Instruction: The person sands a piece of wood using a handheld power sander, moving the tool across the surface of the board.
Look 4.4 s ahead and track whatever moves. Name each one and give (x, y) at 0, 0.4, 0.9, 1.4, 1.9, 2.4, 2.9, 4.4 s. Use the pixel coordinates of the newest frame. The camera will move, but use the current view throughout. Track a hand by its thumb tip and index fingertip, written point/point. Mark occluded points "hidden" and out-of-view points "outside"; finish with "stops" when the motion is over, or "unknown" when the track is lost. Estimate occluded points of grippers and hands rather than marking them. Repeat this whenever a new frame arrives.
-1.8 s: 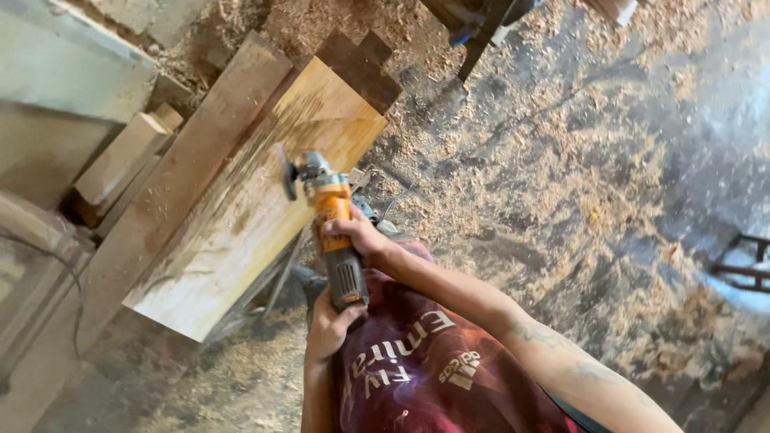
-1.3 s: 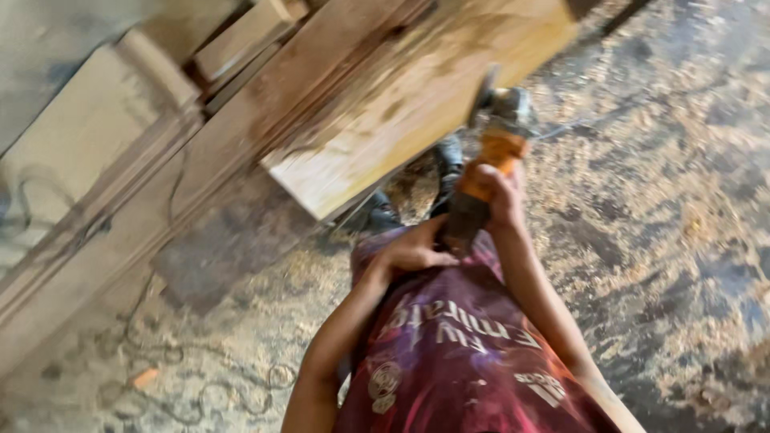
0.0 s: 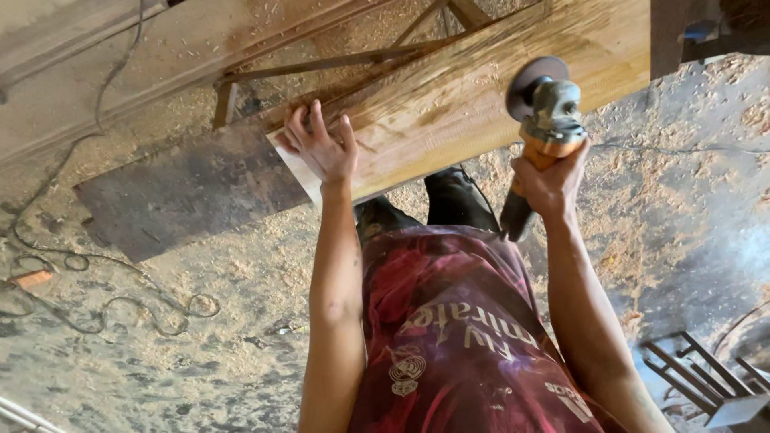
orange angle grinder with sanding disc: (544, 144) (512, 136) (448, 128) (570, 97) (653, 71) (562, 86) (457, 103) (513, 97)
left hand: (343, 117)/(319, 104) (353, 131)/(325, 116) (495, 177)/(486, 163) (590, 166)/(576, 149) (653, 139)/(622, 102) (577, 155)/(551, 132) (503, 153)/(483, 127) (550, 153)/(522, 124)
right hand: (521, 161)/(565, 135) (489, 148)/(549, 101) (442, 146)/(467, 94) (557, 105)/(607, 57) (639, 75)/(697, 37) (556, 90)/(605, 46) (458, 112)/(483, 53) (519, 101)/(562, 46)

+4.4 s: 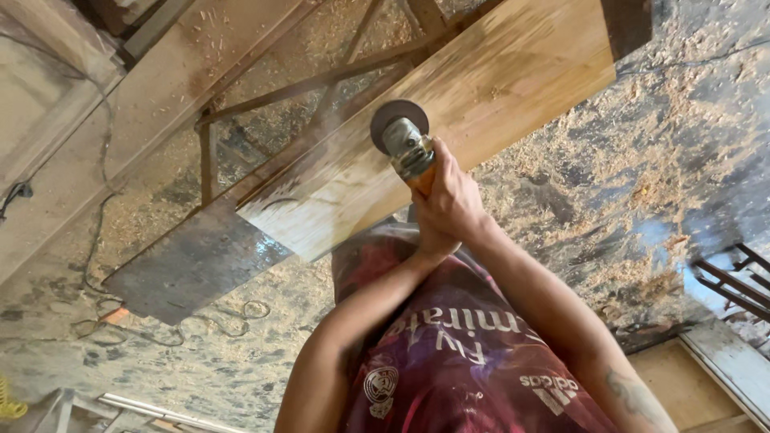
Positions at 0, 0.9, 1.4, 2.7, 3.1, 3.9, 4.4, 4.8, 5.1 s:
orange angle grinder with sanding disc: (417, 172) (584, 78) (431, 162) (357, 188) (375, 177) (479, 126) (416, 153) (416, 183) (519, 96)
left hand: (474, 209)/(441, 181) (577, 154)/(550, 95) (461, 215)/(444, 195) (418, 220)/(399, 197) (377, 294)/(372, 283) outside outside outside (357, 278)/(354, 254)
right hand: (419, 185)/(443, 133) (564, 93)/(617, 58) (408, 179)/(438, 136) (340, 212)/(334, 174) (365, 185)/(378, 145) (448, 144)/(474, 108) (410, 166)/(436, 130) (412, 201)/(433, 152) (503, 110)/(546, 65)

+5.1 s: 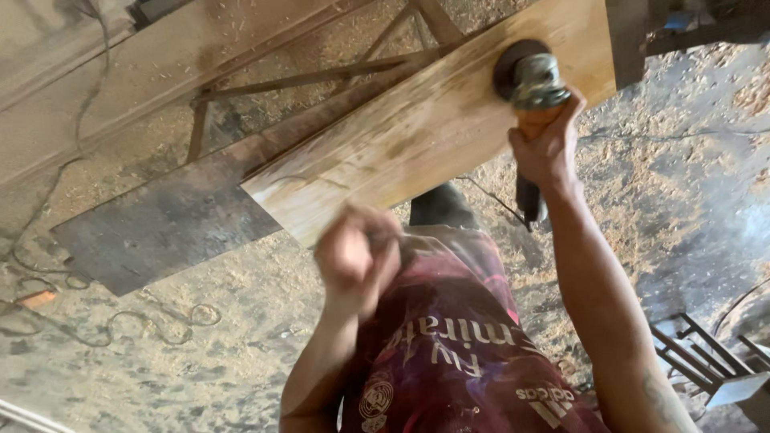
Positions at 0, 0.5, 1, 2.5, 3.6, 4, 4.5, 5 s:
orange angle grinder with sanding disc: (538, 118) (556, 135) (498, 173) (595, 161) (562, 181) (579, 200) (512, 199) (587, 209)
left hand: (392, 247)/(389, 227) (382, 226)/(338, 175) (379, 229)/(335, 173) (346, 167)/(316, 146) (335, 167)/(308, 146) stops
right hand: (521, 131)/(565, 92) (533, 143)/(579, 108) (492, 184)/(519, 150) (579, 167)/(626, 149) (552, 190)/(595, 166) (581, 163)/(610, 154) (508, 213)/(534, 178) (600, 168)/(640, 158)

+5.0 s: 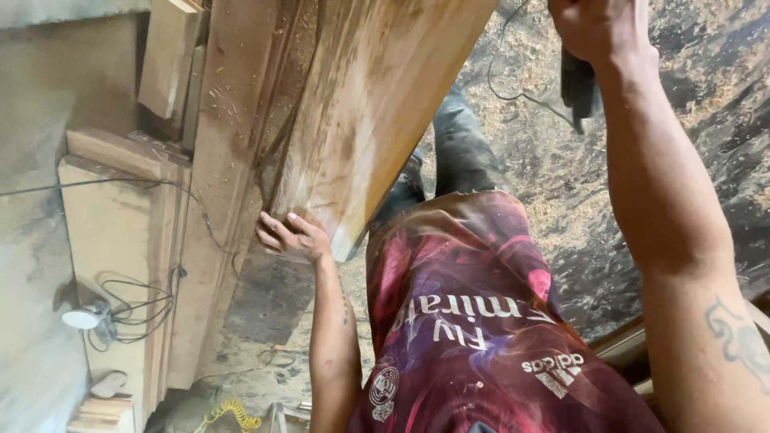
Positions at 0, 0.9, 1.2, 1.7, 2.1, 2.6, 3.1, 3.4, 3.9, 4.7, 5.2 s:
orange angle grinder with sanding disc: (579, 78) (542, 48) outside (346, 202) (367, 190) (404, 114) (321, 278) (335, 252) (376, 155) (335, 274) (373, 209)
left hand: (288, 213)/(261, 212) (291, 211)/(263, 211) (297, 206)/(268, 205) (419, 248)/(368, 220) (433, 203)/(412, 190) (476, 156)/(426, 130) (365, 281)/(338, 268) (387, 261)/(360, 242) (439, 204)/(397, 171) (384, 276)/(352, 264) (435, 229)/(393, 202)
right hand: (568, 9)/outside (535, 65)/(565, 3) (544, 29)/outside (352, 212)/(331, 176) (359, 204)/(342, 170) (389, 146)/(375, 112) (322, 289)/(294, 270) (330, 271)/(306, 248) (378, 170)/(362, 135) (338, 282)/(307, 267) (370, 227)/(347, 199)

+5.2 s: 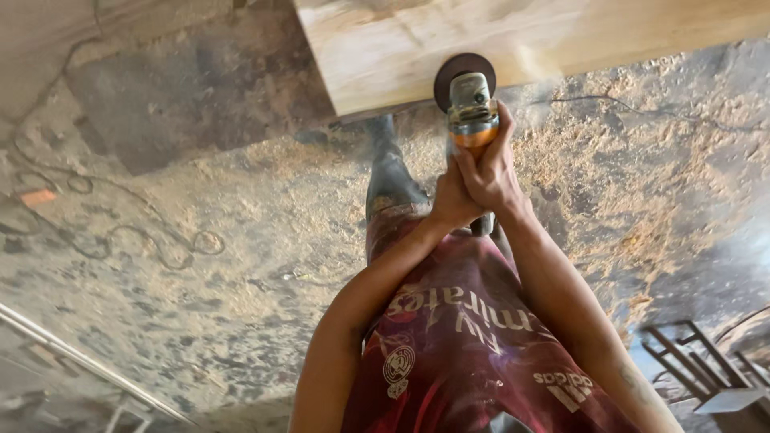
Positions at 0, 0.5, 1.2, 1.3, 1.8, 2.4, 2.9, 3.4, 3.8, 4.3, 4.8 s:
orange angle grinder with sanding disc: (474, 135) (516, 117) (416, 118) (444, 111) (535, 108) (395, 126) (553, 96) (542, 76) (373, 89) (456, 73) (606, 57)
left hand: (501, 194)/(469, 146) (521, 188)/(492, 137) (456, 181)/(433, 139) (473, 180)/(447, 134) (525, 187)/(504, 135) (441, 183)/(420, 144) (554, 172)/(525, 130) (538, 154)/(508, 107) (421, 145)/(393, 106) (485, 151)/(458, 102) (563, 149)/(549, 99)
right hand: (464, 146)/(500, 104) (505, 126)/(550, 89) (410, 129)/(432, 86) (433, 122)/(463, 81) (519, 120)/(565, 87) (389, 135)/(406, 89) (540, 106)/(586, 69) (527, 89)/(573, 51) (366, 96)/(380, 45) (442, 84)/(477, 27) (588, 71)/(631, 54)

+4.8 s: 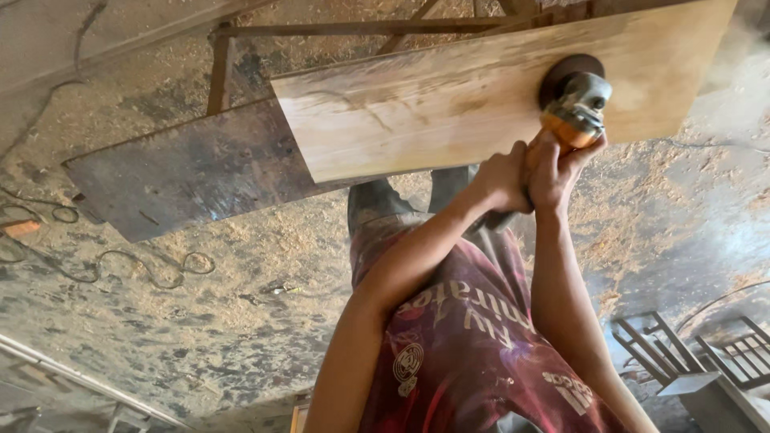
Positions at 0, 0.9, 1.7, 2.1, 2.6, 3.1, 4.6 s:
orange angle grinder with sanding disc: (568, 127) (313, 141) (563, 112) (385, 118) (284, 139) (396, 127) (535, 139)
left hand: (532, 208)/(519, 159) (374, 194)/(329, 147) (534, 197)/(520, 144) (421, 186)/(391, 138) (352, 189)/(315, 140) (449, 193)/(422, 146) (539, 212)/(516, 162)
right hand: (552, 140)/(590, 125) (308, 156)/(320, 105) (547, 118)/(586, 100) (373, 129)/(395, 86) (276, 149)/(279, 105) (386, 136)/(407, 95) (525, 151)/(566, 117)

